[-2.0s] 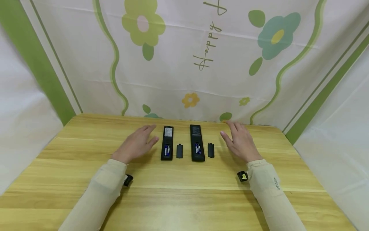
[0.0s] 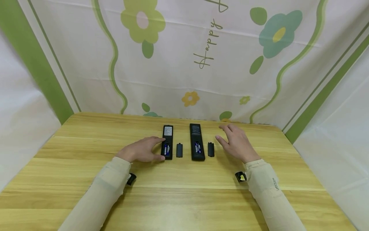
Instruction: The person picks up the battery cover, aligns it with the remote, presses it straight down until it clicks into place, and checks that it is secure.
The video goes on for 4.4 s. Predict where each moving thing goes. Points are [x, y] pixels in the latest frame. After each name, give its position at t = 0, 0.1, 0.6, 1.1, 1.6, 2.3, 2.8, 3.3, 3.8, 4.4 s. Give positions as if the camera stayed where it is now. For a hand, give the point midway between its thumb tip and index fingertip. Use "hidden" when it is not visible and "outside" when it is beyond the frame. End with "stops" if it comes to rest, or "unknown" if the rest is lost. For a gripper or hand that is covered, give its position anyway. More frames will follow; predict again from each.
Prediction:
right hand: [218, 132] [217, 133] [208, 138] [196, 142] [184, 145] [175, 149] [174, 151] [175, 152] [175, 151] [175, 148]

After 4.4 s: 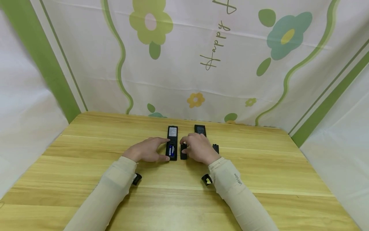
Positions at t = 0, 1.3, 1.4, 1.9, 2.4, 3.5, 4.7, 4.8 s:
black battery cover: [183, 151] [174, 148] [174, 148] [173, 148] stops
right hand: [180, 149] [174, 143] [173, 143] [171, 142] [171, 143] [170, 146] [169, 149] [169, 149]

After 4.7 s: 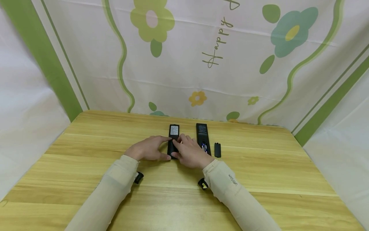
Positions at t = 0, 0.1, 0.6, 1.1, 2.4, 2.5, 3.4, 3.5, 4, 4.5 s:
right hand: [171, 148] [171, 148] [171, 150] [173, 152] [181, 151] [184, 151] [210, 145] [213, 145] [217, 145] [218, 148]

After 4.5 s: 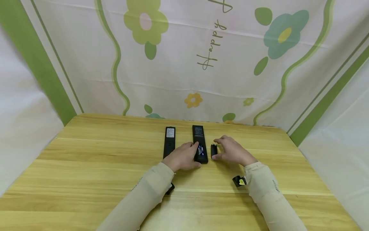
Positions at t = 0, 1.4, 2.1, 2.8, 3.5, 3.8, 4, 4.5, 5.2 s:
black battery cover: [214, 152] [214, 152] [215, 151] [215, 150] [214, 140] [211, 141] [209, 143] [205, 146] [204, 147]
right hand: [214, 150] [212, 152] [213, 150] [213, 145] [214, 137] [211, 138] [209, 139] [204, 142] [203, 144]

